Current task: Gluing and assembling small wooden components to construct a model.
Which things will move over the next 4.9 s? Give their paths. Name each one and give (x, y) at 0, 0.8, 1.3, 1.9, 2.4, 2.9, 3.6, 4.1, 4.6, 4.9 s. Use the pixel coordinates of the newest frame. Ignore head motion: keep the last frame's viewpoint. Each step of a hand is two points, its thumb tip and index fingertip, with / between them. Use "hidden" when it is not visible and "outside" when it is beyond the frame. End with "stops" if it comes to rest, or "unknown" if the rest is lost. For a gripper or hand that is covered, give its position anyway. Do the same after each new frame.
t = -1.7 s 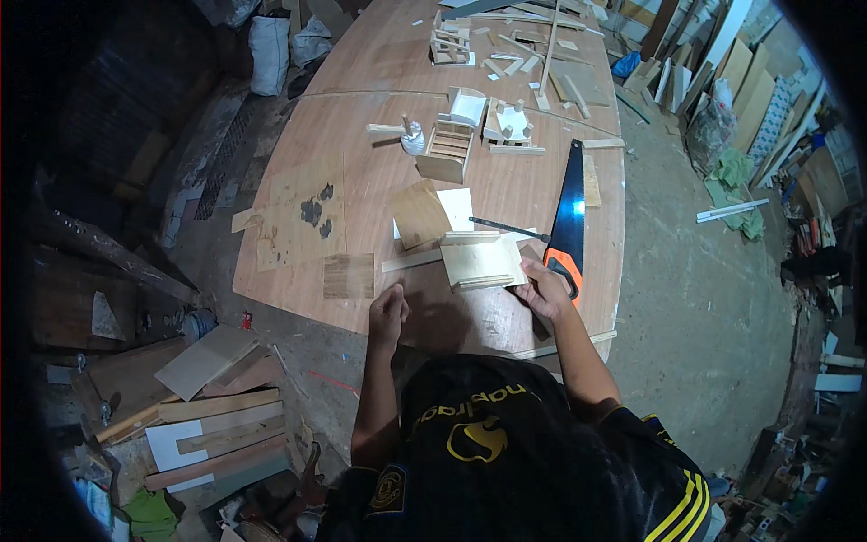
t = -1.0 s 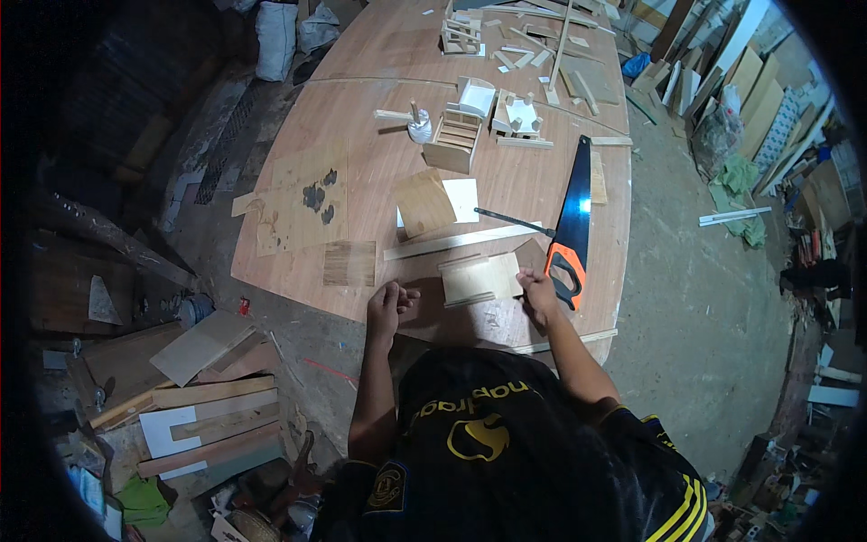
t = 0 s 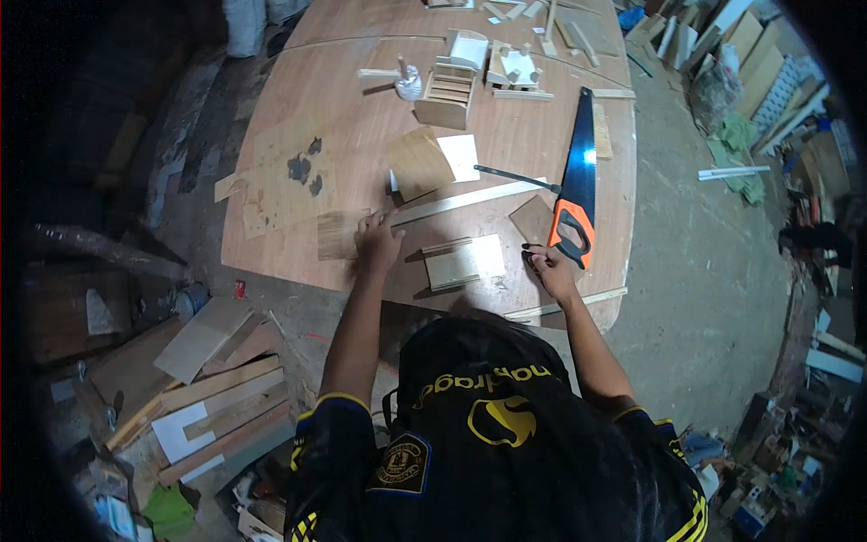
long wide wooden slat: (467, 199) (401, 194) (413, 227) (466, 237) (462, 308) (412, 289) (366, 342) (333, 275) (317, 269) (308, 276)
long thin wooden strip: (566, 304) (566, 304) (566, 304) (566, 304) (566, 304) (566, 304) (571, 303) (596, 288) (470, 174) (451, 175)
left hand: (400, 234)/(390, 210) (344, 225)/(340, 212) (329, 290)/(325, 276) (367, 253)/(382, 236) (398, 266)/(410, 256) (408, 299)/(403, 264) (423, 314)/(412, 296) (419, 252)/(419, 229) (379, 242)/(377, 225) (365, 246)/(361, 227)
right hand: (533, 256)/(529, 251) (492, 247)/(484, 242) (415, 227)/(414, 228) (483, 253)/(480, 249) (490, 348)/(480, 338) (522, 372)/(520, 360) (540, 317)/(538, 303) (599, 288)/(612, 278) (522, 172)/(515, 172) (499, 166)/(488, 164)

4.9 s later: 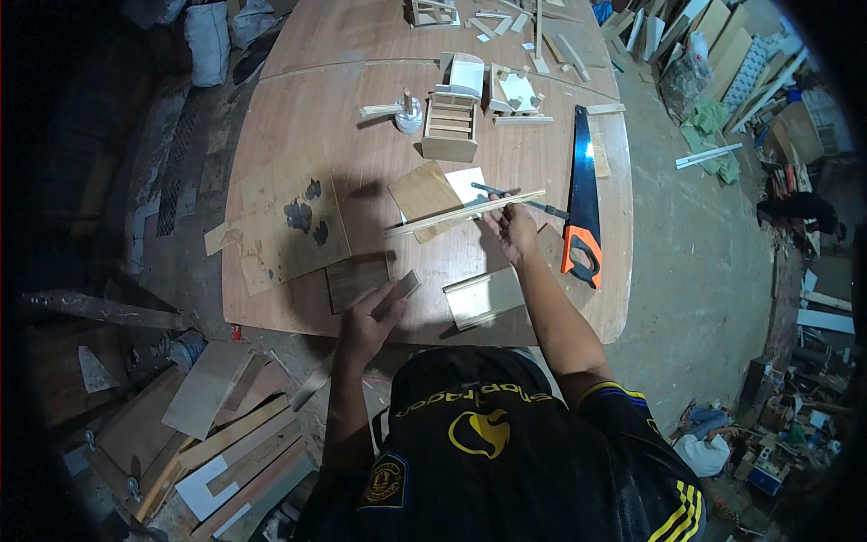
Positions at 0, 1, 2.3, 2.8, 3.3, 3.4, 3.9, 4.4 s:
long wide wooden slat: (349, 341) (375, 332) (575, 327) stops
long thin wooden strip: (467, 211) (439, 200) stops
handsaw with orange handle: (583, 202) (582, 196) (680, 357) (663, 339) stops
left hand: (404, 302)/(394, 282) (437, 304)/(430, 282) (614, 336)/(619, 323) stops
right hand: (512, 198)/(500, 196) (574, 271)/(578, 256) (680, 391)/(676, 391) (665, 372)/(663, 373) (657, 369)/(657, 370) stops

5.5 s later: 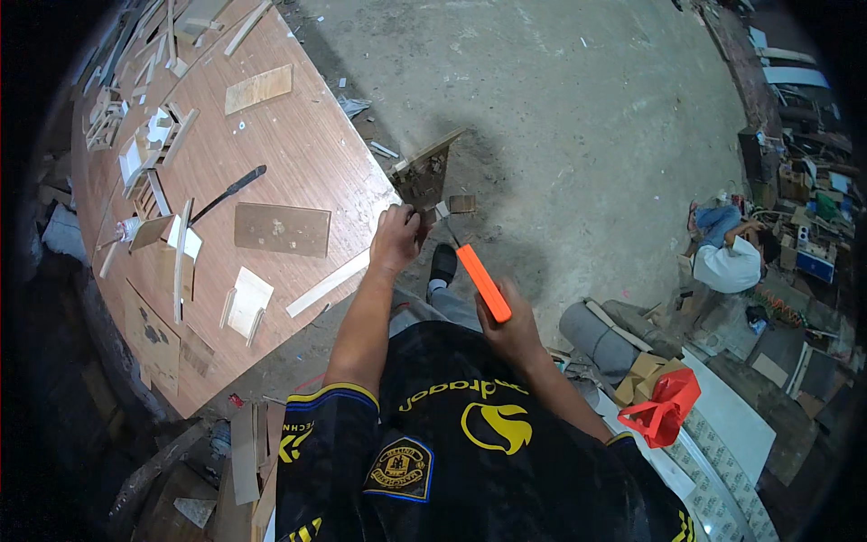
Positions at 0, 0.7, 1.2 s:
handsaw with orange handle: (458, 247) (531, 333) (488, 251)
right hand: (479, 298)/(490, 292) (562, 419)/(569, 413) (515, 313)/(525, 309)

